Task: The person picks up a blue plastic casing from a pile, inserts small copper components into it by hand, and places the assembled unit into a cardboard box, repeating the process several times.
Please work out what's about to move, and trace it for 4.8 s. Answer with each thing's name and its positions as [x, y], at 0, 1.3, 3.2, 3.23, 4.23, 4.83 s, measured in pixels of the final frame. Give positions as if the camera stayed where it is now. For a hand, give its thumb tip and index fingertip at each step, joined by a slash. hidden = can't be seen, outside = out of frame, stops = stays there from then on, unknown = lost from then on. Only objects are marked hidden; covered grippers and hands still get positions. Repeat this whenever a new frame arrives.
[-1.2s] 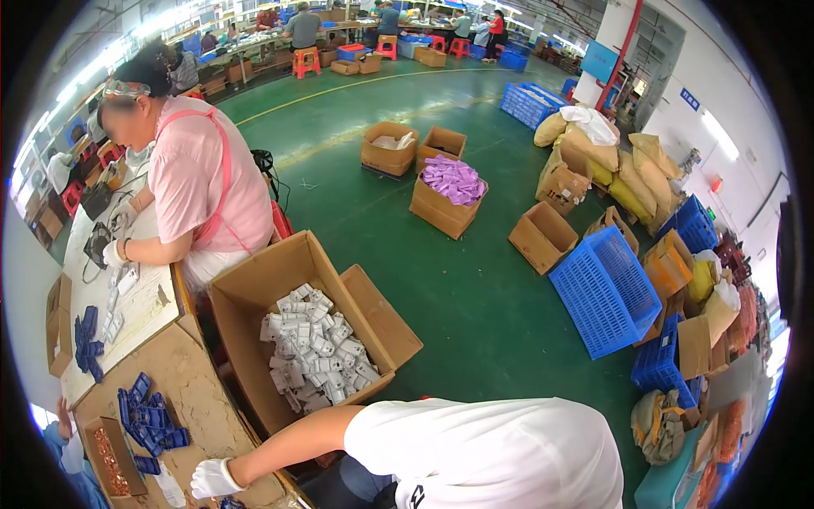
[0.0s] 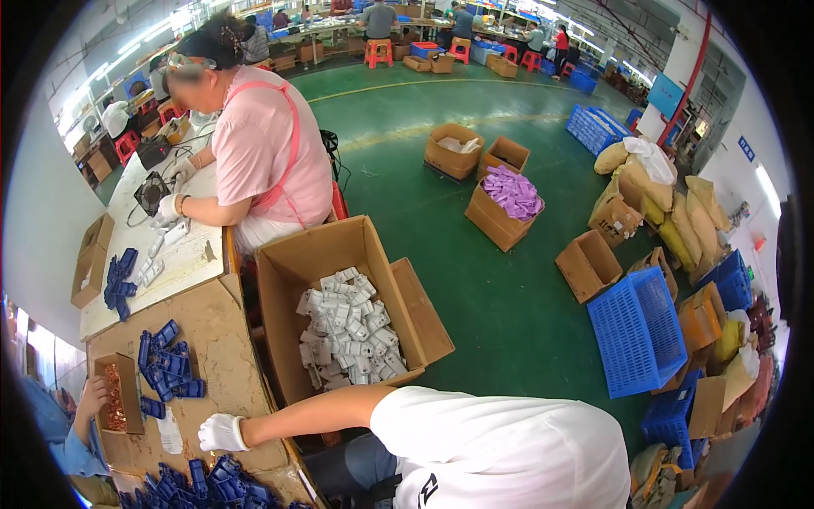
blue plastic casing: hidden hidden [349, 507] outside [334, 505] [329, 500]
left hand: outside outside [345, 493]/[337, 489] [344, 493]/[338, 490] [329, 507]/[337, 503] [331, 505]/[332, 501]
right hand: [211, 447]/[212, 446] [223, 437]/[216, 438] [355, 494]/[344, 500] [357, 495]/[348, 500] [360, 504]/[350, 508] [354, 500]/[340, 499]

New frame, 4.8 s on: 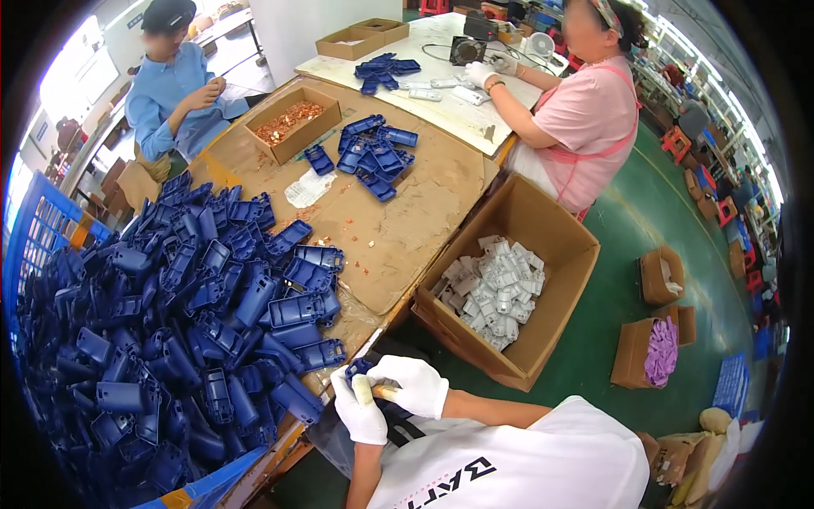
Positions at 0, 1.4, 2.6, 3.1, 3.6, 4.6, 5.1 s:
blue plastic casing: [360, 370] [352, 360] [349, 331] [337, 313] [305, 295] [325, 294] [362, 268]
small wooden-handled tool: [374, 391] [371, 367] [358, 339] [352, 349] [315, 318] [325, 316] [352, 297]
left hand: [356, 375]/[357, 373] [379, 366]/[342, 341] [345, 333]/[340, 323] [333, 316]/[326, 313] [303, 300]/[298, 299] [318, 294]/[328, 292] [336, 269]/[353, 260]
right hand: [376, 393]/[369, 380] [365, 358]/[354, 351] [360, 331]/[349, 317] [351, 344]/[342, 311] [323, 321]/[310, 290] [337, 332]/[328, 292] [381, 315]/[357, 272]

